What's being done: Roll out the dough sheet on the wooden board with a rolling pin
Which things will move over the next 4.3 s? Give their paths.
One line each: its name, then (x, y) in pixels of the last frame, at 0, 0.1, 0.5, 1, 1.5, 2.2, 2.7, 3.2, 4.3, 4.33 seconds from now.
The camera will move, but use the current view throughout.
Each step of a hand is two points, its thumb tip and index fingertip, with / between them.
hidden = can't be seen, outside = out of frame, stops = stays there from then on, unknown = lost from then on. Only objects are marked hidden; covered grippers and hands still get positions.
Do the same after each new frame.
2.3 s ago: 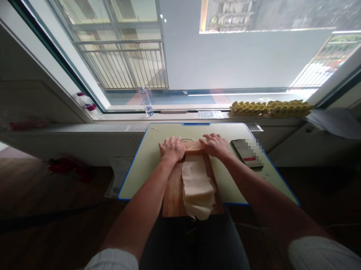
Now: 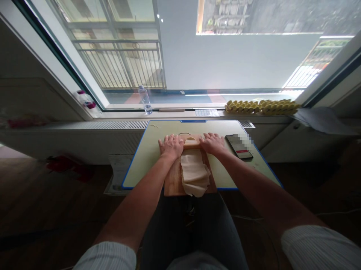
wooden rolling pin: (192, 147) (192, 149) (192, 148) (188, 141) (188, 137) (189, 141) (190, 146) (189, 139) (192, 154) (192, 154)
left hand: (182, 140)/(179, 136) (182, 142)/(178, 138) (181, 143)/(177, 138) (180, 131)/(177, 129) (177, 123)/(175, 126) (179, 134)/(178, 130) (181, 139)/(179, 137) (179, 128)/(178, 129) (182, 153)/(180, 154) (182, 152)/(179, 152)
right hand: (201, 138)/(203, 135) (202, 141)/(204, 140) (201, 142)/(201, 140) (194, 125)/(200, 125) (192, 118)/(199, 122) (195, 130)/(200, 128) (199, 138)/(198, 137) (194, 124)/(199, 126) (203, 149)/(199, 148) (201, 148)/(199, 146)

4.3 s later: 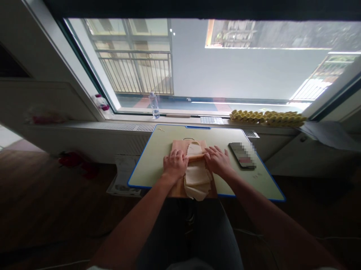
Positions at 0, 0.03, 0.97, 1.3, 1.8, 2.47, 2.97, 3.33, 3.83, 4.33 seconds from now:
wooden rolling pin: (195, 158) (195, 158) (188, 148) (190, 152) (192, 156) (195, 147) (195, 147) (193, 149) (194, 146) (197, 144)
left hand: (186, 157)/(184, 158) (186, 156)/(183, 156) (179, 136)/(177, 135) (182, 143)/(180, 141) (183, 148)/(181, 145) (190, 132)/(187, 130) (189, 132)/(186, 132) (185, 140)/(183, 137) (187, 137)/(186, 135) (191, 132)/(190, 130)
right hand: (206, 154)/(203, 153) (205, 153)/(202, 152) (191, 133)/(197, 131) (196, 142)/(201, 139) (198, 153)/(204, 152) (201, 136)/(206, 135) (201, 138)/(205, 138) unknown

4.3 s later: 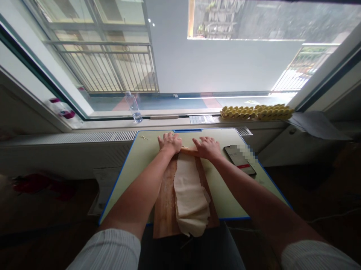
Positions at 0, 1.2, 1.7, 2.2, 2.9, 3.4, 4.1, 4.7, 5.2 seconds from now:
wooden rolling pin: (188, 151) (185, 154) (187, 151) (183, 164) (179, 166) (176, 162) (179, 164) (172, 155) (179, 161)
pale dough sheet: (191, 194) (190, 190) (191, 193) (190, 193) (191, 193) (186, 181) (191, 193) stops
left hand: (180, 138)/(179, 135) (177, 148)/(177, 146) (186, 147)/(185, 148) (176, 156)/(172, 160) (173, 162)/(171, 157) (167, 152)/(168, 151) (169, 158)/(167, 154) (162, 143)/(160, 143) (171, 154)/(168, 150)

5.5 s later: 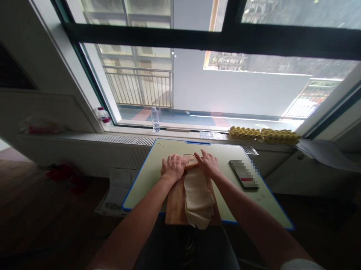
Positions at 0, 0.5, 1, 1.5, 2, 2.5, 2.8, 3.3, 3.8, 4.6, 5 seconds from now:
wooden rolling pin: (191, 167) (191, 168) (199, 159) (200, 160) (196, 161) (196, 159) (196, 161) (195, 163) (197, 180) (219, 200) (230, 205)
left hand: (185, 160)/(183, 158) (186, 160)/(184, 154) (196, 148)/(195, 146) (200, 145)/(197, 145) (191, 151)/(192, 149) (198, 156)/(197, 156) (196, 159)/(196, 160) (197, 161)/(197, 159) (194, 163)/(196, 160) (197, 169)/(196, 167) (211, 175)/(204, 169)
right hand: (197, 158)/(195, 153) (196, 170)/(202, 164) (202, 155)/(205, 153) (205, 152)/(207, 153) (201, 157)/(205, 153) (201, 166)/(201, 161) (203, 167)/(204, 166) (201, 171)/(200, 168) (208, 189)/(206, 185) (243, 220)/(237, 215) (255, 231)/(249, 224)

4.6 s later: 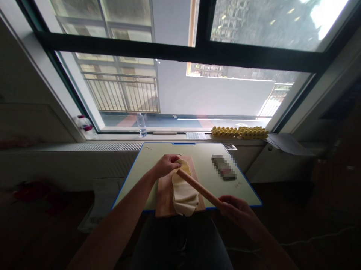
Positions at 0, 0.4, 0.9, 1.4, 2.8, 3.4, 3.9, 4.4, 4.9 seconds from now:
wooden rolling pin: (202, 191) (211, 194) (218, 183) (194, 165) (173, 163) (174, 164) (175, 168) (175, 160) (175, 162)
left hand: (181, 166)/(181, 165) (191, 167)/(186, 164) (181, 164)/(179, 165) (175, 164)/(173, 163) (162, 154)/(161, 151) (163, 158)/(162, 155) (163, 163)/(161, 158) (165, 149)/(162, 148) (165, 151)/(163, 151)
right hand: (221, 203)/(218, 202) (230, 210)/(228, 207) (234, 198)/(231, 195) (206, 177)/(205, 174) (178, 151)/(179, 150) (181, 154)/(183, 152) (183, 159)/(184, 157) (179, 146)/(184, 146) (181, 149)/(185, 151)

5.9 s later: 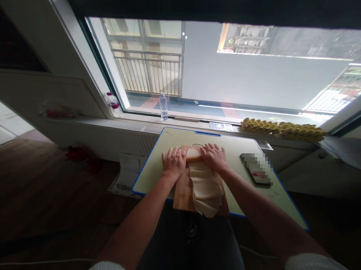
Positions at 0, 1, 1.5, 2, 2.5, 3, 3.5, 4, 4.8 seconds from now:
wooden rolling pin: (193, 159) (194, 161) (194, 159) (191, 149) (192, 158) (209, 164) (230, 169) (216, 150) (228, 152)
pale dough sheet: (205, 186) (205, 185) (205, 185) (205, 188) (205, 187) (203, 185) (202, 184) (207, 178) (200, 179)
left hand: (184, 152)/(182, 150) (186, 157)/(181, 150) (186, 153)/(181, 148) (185, 134)/(182, 136) (185, 153)/(183, 150) (190, 149)/(191, 147) (194, 151)/(192, 151) (205, 136)/(202, 138) (197, 133)/(197, 134)

